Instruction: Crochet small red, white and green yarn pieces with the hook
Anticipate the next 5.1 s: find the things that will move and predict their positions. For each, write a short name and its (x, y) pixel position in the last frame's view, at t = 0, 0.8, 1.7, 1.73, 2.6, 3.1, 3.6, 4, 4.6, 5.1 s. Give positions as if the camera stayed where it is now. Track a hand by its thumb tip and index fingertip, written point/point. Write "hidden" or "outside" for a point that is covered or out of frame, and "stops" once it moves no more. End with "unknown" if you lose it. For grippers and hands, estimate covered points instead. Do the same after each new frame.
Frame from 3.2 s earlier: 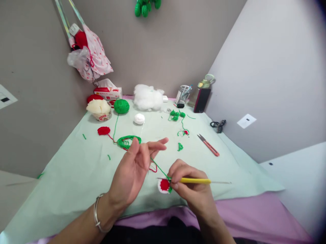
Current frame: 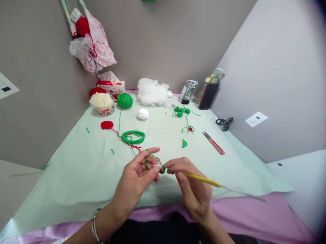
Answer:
yellow-handled crochet hook: (201, 179) (199, 168) (194, 160) (194, 159) (192, 170) (190, 168) (202, 162) (194, 190) (205, 167) (194, 156)
left hand: (163, 163)/(160, 149) (163, 160)/(162, 148) (165, 162)/(165, 150) (165, 162)/(165, 150) (169, 164)/(164, 147) (166, 162)/(166, 152) stops
right hand: (177, 172)/(168, 174) (180, 166)/(171, 167) (179, 159)/(171, 161) (180, 159)/(171, 161) (171, 163)/(164, 163) (174, 162)/(167, 164) (185, 161)/(175, 164) (175, 170)/(166, 165) (182, 161)/(174, 161) (181, 155)/(174, 161)

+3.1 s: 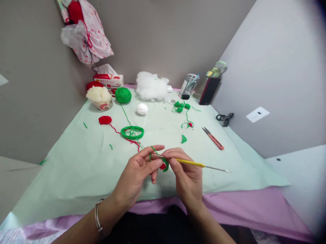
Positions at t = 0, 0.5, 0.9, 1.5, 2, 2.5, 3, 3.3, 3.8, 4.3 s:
yellow-handled crochet hook: (190, 163) (202, 157) (194, 184) (205, 161) (194, 150) (183, 189) (173, 186) (189, 156) (185, 164) (166, 186)
round red, white and green crochet piece: (164, 165) (164, 166) (163, 164) (158, 160) (161, 163) (158, 161) (160, 161) (162, 161) (159, 159) (151, 158)
left hand: (165, 157)/(165, 147) (166, 159)/(165, 146) (165, 155)/(166, 146) (163, 153)/(164, 146) (163, 157)/(163, 145) (164, 158)/(163, 144) (164, 156)/(163, 144) (164, 156)/(164, 147) (163, 150)/(158, 154) (150, 149)/(145, 157)
right hand: (173, 156)/(166, 158) (184, 156)/(175, 159) (174, 165)/(165, 160) (181, 156)/(173, 156) (181, 149)/(173, 156) (168, 166)/(159, 162) (164, 163)/(155, 160) (174, 153)/(167, 155) (163, 159)/(162, 153) (191, 143)/(187, 153)

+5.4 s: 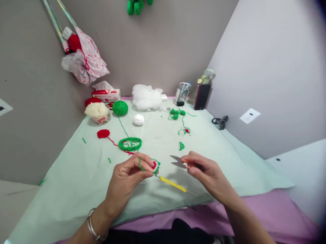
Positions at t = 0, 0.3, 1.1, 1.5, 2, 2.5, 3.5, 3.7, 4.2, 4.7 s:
yellow-handled crochet hook: (173, 184) (174, 189) (169, 188) (164, 181) (171, 192) (168, 189) (171, 174) (208, 163) (247, 150) (283, 140)
round red, white and green crochet piece: (154, 167) (154, 168) (151, 167) (143, 162) (154, 170) (152, 168) (152, 174) (203, 173) (244, 151) (284, 140)
red thread snips: (183, 163) (175, 170) (187, 149) (197, 140) (194, 141) (195, 149) stops
small green yarn scrap clump: (182, 146) (182, 146) (180, 147) (190, 138) (193, 138) (204, 127) (203, 138) stops
loose coil of green yarn: (130, 144) (130, 144) (130, 144) (130, 144) (130, 144) (130, 144) (130, 144) (130, 144) (98, 156) (97, 143)
left hand: (155, 170)/(151, 174) (153, 172)/(150, 177) (149, 170)/(144, 173) (140, 156)/(137, 158) (152, 163)/(150, 165) (149, 162)/(148, 163) (153, 166)/(153, 156) (132, 158)/(133, 157) (102, 139)/(102, 137) (92, 137)/(93, 137)
right hand: (185, 165)/(179, 164) (174, 173)/(169, 169) (188, 154)/(183, 154) (200, 143)/(200, 142) (195, 136)/(193, 135) (205, 124)/(202, 126) (154, 168)/(154, 167) (204, 164)/(204, 161) (239, 148)/(245, 144) (284, 141)/(293, 143)

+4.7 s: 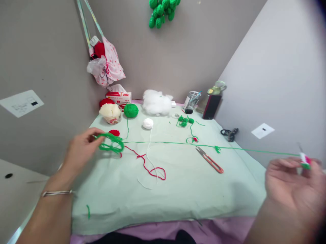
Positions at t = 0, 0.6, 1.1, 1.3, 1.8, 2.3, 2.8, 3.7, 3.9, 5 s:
yellow-handled crochet hook: (305, 161) (202, 192) (201, 189) (193, 190) (200, 179) (208, 171) (191, 211) (207, 178) (204, 176) (206, 186)
round red, white and green crochet piece: (305, 161) (173, 184) (176, 176) (172, 174) (173, 175) stops
loose coil of green yarn: (110, 143) (128, 144) stops
left hand: (108, 137)/(107, 137) (151, 137)/(172, 136) (179, 172)/(180, 160) (177, 170)/(176, 160) (175, 172)/(173, 157) (174, 172)/(172, 159) (173, 172)/(171, 158) (176, 172)/(174, 159) stops
right hand: (305, 162)/(316, 166) (177, 178)/(181, 178) (181, 174)/(184, 174) (175, 175)/(176, 172) (181, 173)/(176, 172) (193, 170)/(183, 172) (178, 182)/(170, 176) (185, 171)/(180, 169) (186, 171)/(180, 171) (182, 176)/(175, 175)

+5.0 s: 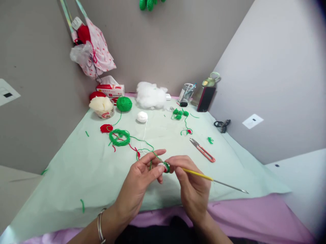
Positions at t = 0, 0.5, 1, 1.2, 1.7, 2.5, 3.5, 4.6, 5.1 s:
yellow-handled crochet hook: (197, 174) (193, 166) (202, 173) (177, 193) (200, 161) (202, 181) hidden (189, 168) (200, 173)
round red, white and green crochet piece: (166, 167) (166, 169) (162, 168) (160, 169) (164, 169) (161, 167) (159, 168) (165, 167) (161, 167)
left hand: (167, 163)/(167, 151) (167, 163)/(166, 151) (164, 164)/(163, 151) (167, 166)/(162, 149) (166, 165)/(163, 149) (164, 165)/(160, 149) (156, 172)/(159, 158) (165, 164)/(164, 151) (163, 165)/(163, 154)
right hand: (174, 166)/(167, 166) (179, 162)/(172, 164) (179, 169)/(170, 167) (167, 175)/(160, 168) (185, 161)/(175, 164) (181, 173)/(170, 174) unknown

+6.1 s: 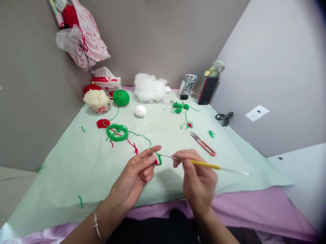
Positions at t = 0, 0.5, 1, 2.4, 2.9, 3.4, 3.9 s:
yellow-handled crochet hook: (204, 164) (196, 153) (196, 176) (184, 192) (191, 164) (190, 163) (194, 155)
round red, white and green crochet piece: (157, 159) (160, 163) (160, 162) (155, 162) (162, 164) stops
right hand: (179, 159)/(170, 157) (181, 154)/(172, 157) (174, 164)/(165, 161) (166, 173)/(156, 167) (173, 159)/(165, 160) (174, 158)/(167, 159) (181, 155)/(171, 157)

